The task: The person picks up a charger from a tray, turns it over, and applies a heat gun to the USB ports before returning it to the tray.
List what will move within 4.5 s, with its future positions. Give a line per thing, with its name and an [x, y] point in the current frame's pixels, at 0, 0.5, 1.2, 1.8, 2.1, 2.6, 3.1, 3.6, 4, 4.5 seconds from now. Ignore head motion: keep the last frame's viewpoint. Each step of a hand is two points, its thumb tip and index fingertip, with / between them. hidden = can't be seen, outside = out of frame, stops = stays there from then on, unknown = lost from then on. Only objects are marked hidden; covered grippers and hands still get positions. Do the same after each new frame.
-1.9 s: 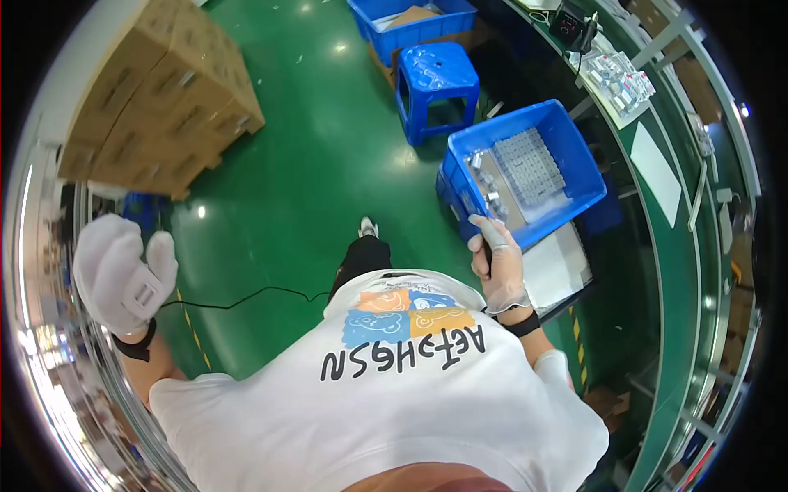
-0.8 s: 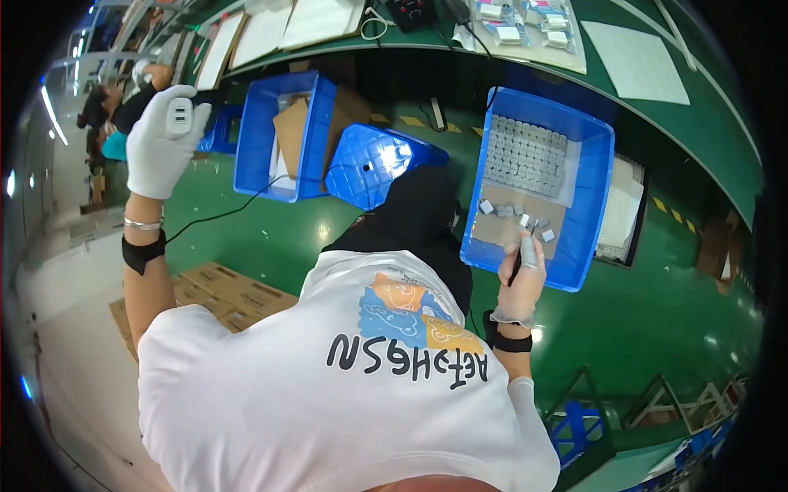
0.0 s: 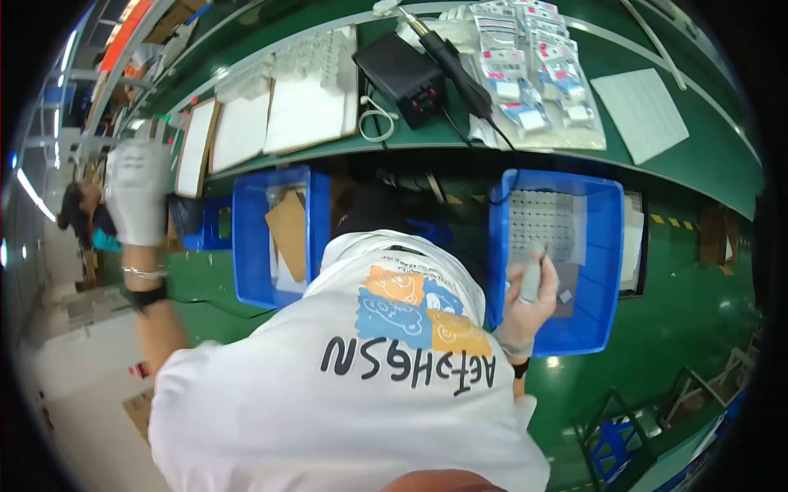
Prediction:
white dual-USB charger: [133, 164] [347, 128] [331, 182] [331, 178] [334, 180] [339, 174] [346, 181] [348, 185] stops
left hand: [150, 161]/[153, 146] [365, 136]/[358, 112] [343, 195]/[348, 176] [343, 197]/[349, 178] [345, 197]/[348, 180] [351, 181]/[345, 163] [356, 187]/[353, 172] [355, 190]/[357, 175] [357, 189]/[355, 180] [357, 192]/[356, 183]
right hand: [535, 270]/[538, 252] [384, 136]/[381, 117] [352, 204]/[350, 183] [348, 203]/[340, 182] [352, 209]/[340, 184] [358, 195]/[355, 177] [367, 200]/[363, 180] [370, 202]/[362, 183] stops

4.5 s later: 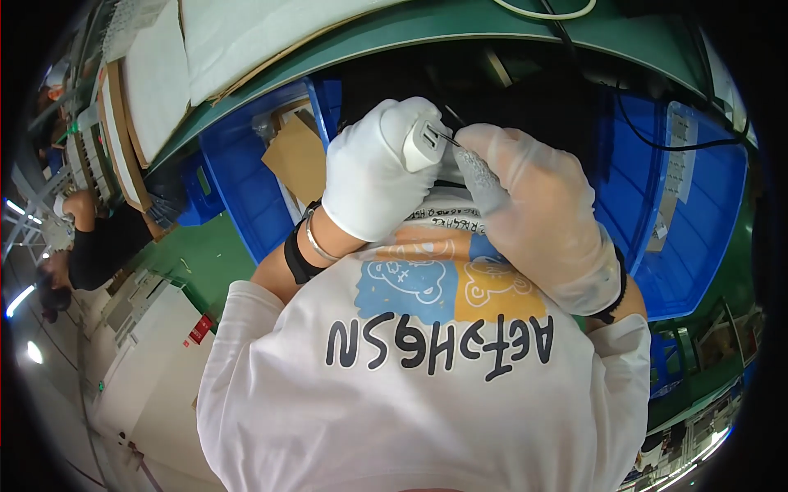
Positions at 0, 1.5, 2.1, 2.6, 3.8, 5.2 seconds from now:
white dual-USB charger: [426, 141] [439, 147] [431, 142] [401, 117] [497, 101] outside
black tweezers: [453, 135] [501, 151] [495, 145] [645, 106] [703, 143] outside
left hand: [439, 141]/[436, 123] [440, 140]/[449, 119] [447, 131]/[429, 100] [464, 140]/[424, 79] [544, 128]/[543, 85] unknown
right hand: [479, 172]/[466, 143] [517, 186]/[502, 145] [516, 186]/[498, 144] [618, 139]/[626, 90] [687, 160]/[702, 138] [602, 22]/[602, 3]

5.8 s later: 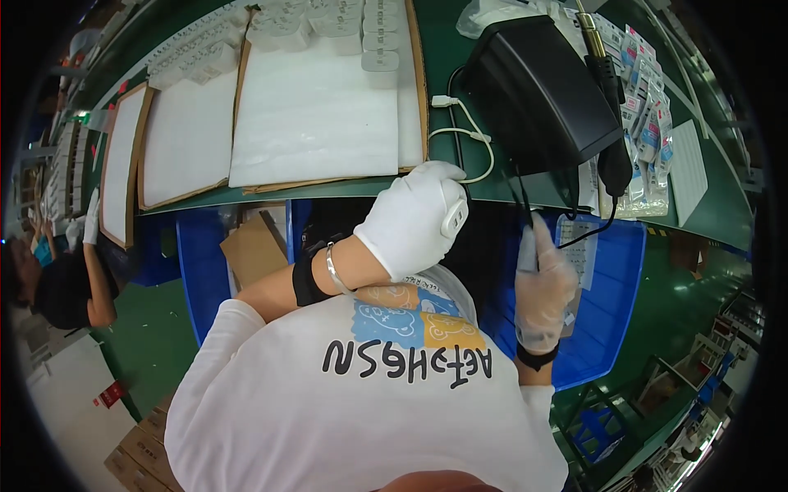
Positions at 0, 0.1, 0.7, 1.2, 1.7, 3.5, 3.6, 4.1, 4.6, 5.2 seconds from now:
white dual-USB charger: [454, 215] [456, 212] [444, 215] [391, 193] [351, 174] [171, 86] [179, 81] hidden hidden hidden
black tweezers: [523, 202] [518, 205] [491, 179] [468, 158] stops
black heat gun with metal nozzle: [609, 105] [609, 105] [609, 105] [609, 105] [609, 105] [609, 105] [609, 105] [609, 105] [609, 105] [605, 80]
white dual-USB charger: hidden hidden hidden hidden hidden hidden hidden hidden [368, 71] [345, 79]
left hand: [450, 212]/[455, 210] [452, 211]/[457, 209] [457, 214]/[458, 197] [431, 220]/[420, 178] [342, 169]/[384, 147] [173, 97]/[166, 75] [183, 94]/[175, 72] [282, 53]/[290, 16] [353, 84]/[368, 70] [348, 99]/[344, 74]
right hand: [524, 229]/[535, 209] [523, 238]/[531, 218] [488, 185]/[501, 174] [691, 231]/[693, 207] [464, 202]/[457, 175] [428, 224]/[421, 202] unknown

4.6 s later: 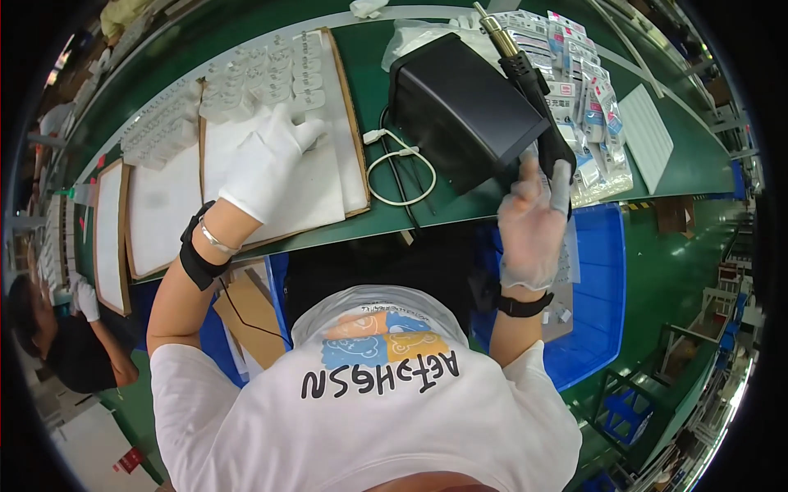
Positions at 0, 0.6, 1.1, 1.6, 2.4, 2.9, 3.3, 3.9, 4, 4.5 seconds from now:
black heat gun with metal nozzle: [533, 92] [526, 78] [618, 100] [628, 174] [576, 224] [515, 246] [446, 279] [501, 248] [503, 247] [523, 240]
white dual-USB charger: [310, 130] [295, 140] [308, 212] [322, 239] [328, 259] [325, 255] [323, 252] [327, 245] [329, 245] [326, 237]
left hand: [300, 145]/[311, 130] [300, 157]/[293, 136] [337, 227]/[321, 193] [354, 249]/[335, 218] [354, 268]/[339, 238] [348, 268]/[329, 232] [341, 261]/[326, 228] [287, 228]/[345, 227] [290, 228]/[345, 226] [309, 243]/[328, 223]
right hand: [561, 172]/[532, 153] [570, 136]/[567, 135] [645, 157]/[623, 153] [667, 235]/[644, 184] [644, 274]/[620, 246] [582, 254]/[579, 207] [486, 260]/[556, 245] [531, 240]/[564, 219] [540, 243]/[575, 218] [592, 241]/[583, 211]

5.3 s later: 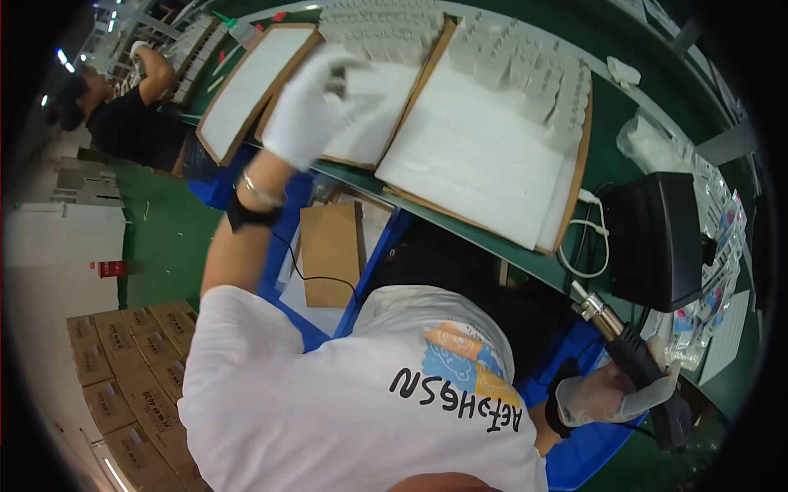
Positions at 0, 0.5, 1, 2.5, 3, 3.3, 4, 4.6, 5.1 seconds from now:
black heat gun with metal nozzle: [633, 355] [621, 355] [617, 347] [611, 367] [595, 372] [613, 369] [624, 373] [613, 367] [616, 362]
white dual-USB charger: [358, 81] [340, 42] hidden hidden hidden hidden hidden hidden hidden
white dual-USB charger: hidden hidden [494, 62] [505, 254] [502, 256] [500, 253] [504, 252] [502, 254] [442, 165]
left hand: [374, 108]/[365, 69] [338, 54]/[342, 34] [481, 71]/[485, 46] [497, 283]/[518, 233] [493, 283]/[513, 235] [495, 260]/[516, 243] [482, 223]/[523, 254] [500, 282]/[500, 213] [440, 187]/[432, 140]
right hand: [650, 374]/[675, 365] [651, 370]/[676, 361] [658, 368]/[662, 343] [631, 384]/[659, 378] [630, 410]/[661, 373] [630, 386]/[667, 391] [636, 361]/[676, 397] [604, 352]/[658, 391] [615, 353]/[664, 382]

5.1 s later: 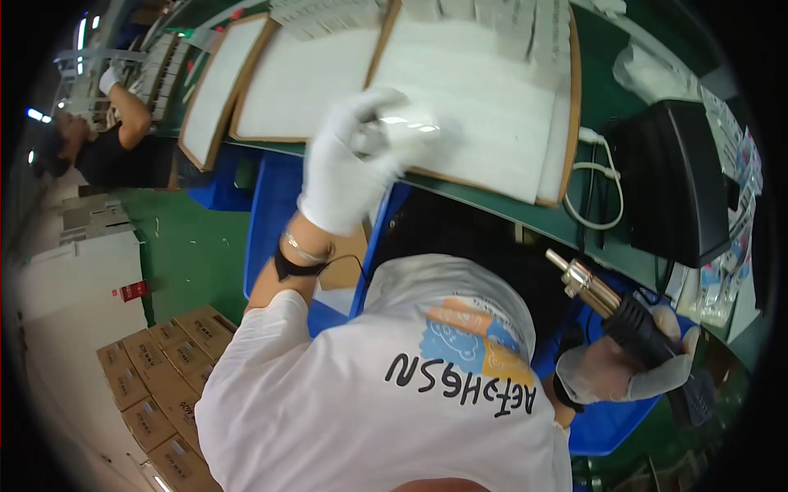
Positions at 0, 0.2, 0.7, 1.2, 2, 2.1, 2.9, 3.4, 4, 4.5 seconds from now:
white dual-USB charger: [409, 127] [270, 50] [275, 31] hidden hidden hidden hidden hidden hidden hidden
white dual-USB charger: hidden hidden hidden [499, 40] [496, 148] [504, 189] [502, 220] [507, 220] [503, 219] [481, 201]
left hand: [412, 150]/[391, 102] [280, 62]/[268, 39] [276, 35]/[272, 14] [496, 47]/[504, 19] [499, 188]/[508, 121] [502, 229]/[516, 162] [499, 253]/[515, 195] [481, 187]/[532, 219] [506, 250]/[506, 192] [479, 226]/[472, 159]
right hand: [636, 319]/[691, 357] [649, 346]/[689, 361] [654, 352]/[695, 352] [660, 352]/[696, 354] [664, 354]/[697, 352] [660, 332]/[701, 362] [640, 333]/[688, 372] [647, 330]/[690, 362] [634, 317]/[687, 377] [646, 331]/[696, 377]

